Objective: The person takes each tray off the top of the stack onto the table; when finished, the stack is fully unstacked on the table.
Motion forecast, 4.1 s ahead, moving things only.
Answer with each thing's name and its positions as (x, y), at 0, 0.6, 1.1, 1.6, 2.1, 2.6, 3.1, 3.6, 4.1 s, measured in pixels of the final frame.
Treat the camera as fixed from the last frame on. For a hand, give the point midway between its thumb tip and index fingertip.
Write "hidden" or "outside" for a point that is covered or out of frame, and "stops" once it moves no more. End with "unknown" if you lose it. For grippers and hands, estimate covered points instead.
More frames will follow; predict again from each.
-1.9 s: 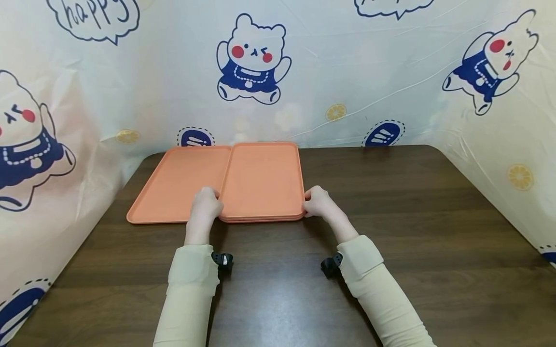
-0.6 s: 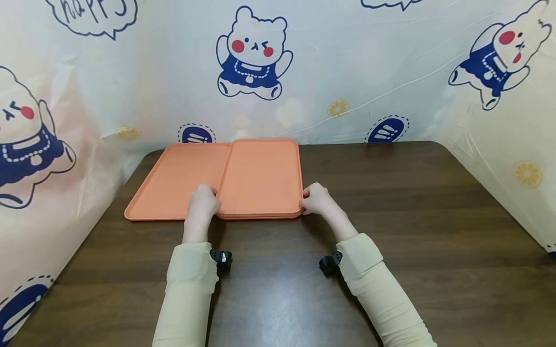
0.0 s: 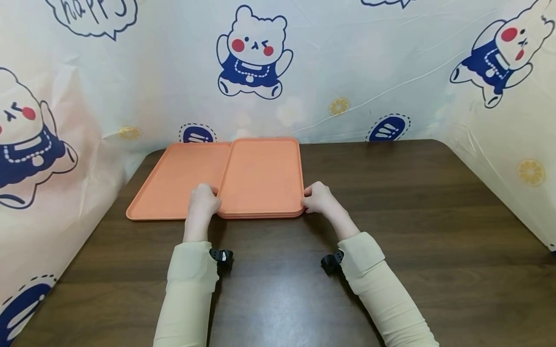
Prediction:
orange plastic tray: (262, 174) (262, 174) (263, 174) (263, 174) (263, 174) (263, 172) (270, 170) (290, 163) (308, 161)
right hand: (295, 203) (295, 200) (295, 194) (294, 195) (289, 196) (293, 188) (302, 185) (326, 182) (347, 180)

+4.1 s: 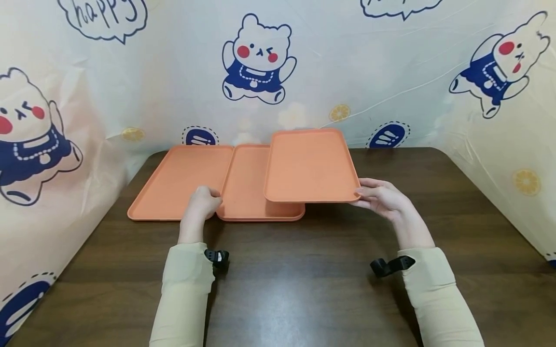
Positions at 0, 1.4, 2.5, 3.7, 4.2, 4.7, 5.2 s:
orange plastic tray: (310, 165) (337, 162) (348, 163) (350, 172) (349, 175) (347, 176) (345, 176)
right hand: (347, 185) (378, 184) (391, 186) (391, 190) (388, 190) (387, 190) (383, 191)

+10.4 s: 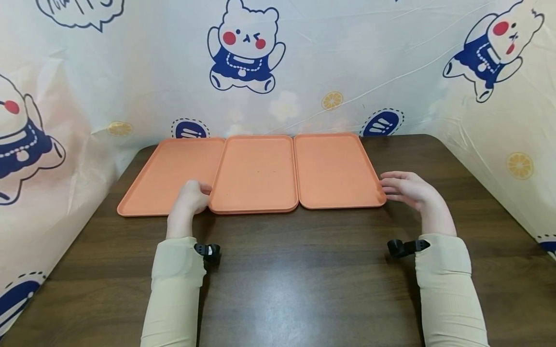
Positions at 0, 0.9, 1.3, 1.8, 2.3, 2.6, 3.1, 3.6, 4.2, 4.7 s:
right hand: (374, 177) (371, 178) (365, 176) (357, 177) (351, 179) (344, 179) (332, 177) (324, 176) (310, 174) (304, 175)

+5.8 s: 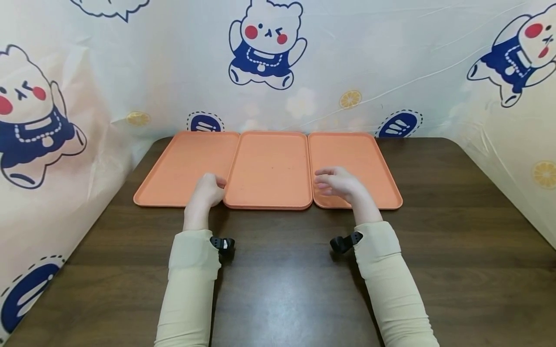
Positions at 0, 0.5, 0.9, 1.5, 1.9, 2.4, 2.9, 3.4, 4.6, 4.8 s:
right hand: (308, 176) (305, 174) (305, 179) (304, 183) (305, 188) (308, 195) (308, 194) (304, 193) (302, 184) (301, 183)

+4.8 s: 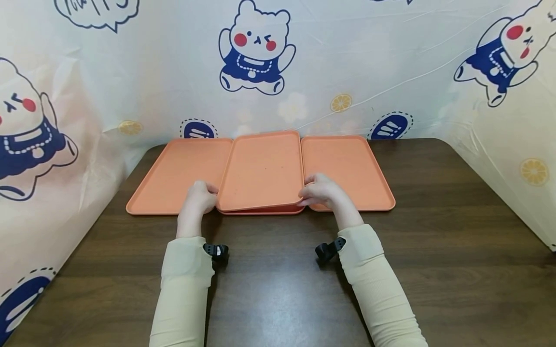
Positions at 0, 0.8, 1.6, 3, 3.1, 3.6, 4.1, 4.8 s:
orange plastic tray: (263, 170) (263, 167) (264, 165) (280, 165) (281, 165) (285, 164) (295, 161) (308, 158)
right hand: (293, 187) (291, 182) (294, 178) (316, 174) (317, 174) (322, 176) (337, 175) (352, 175)

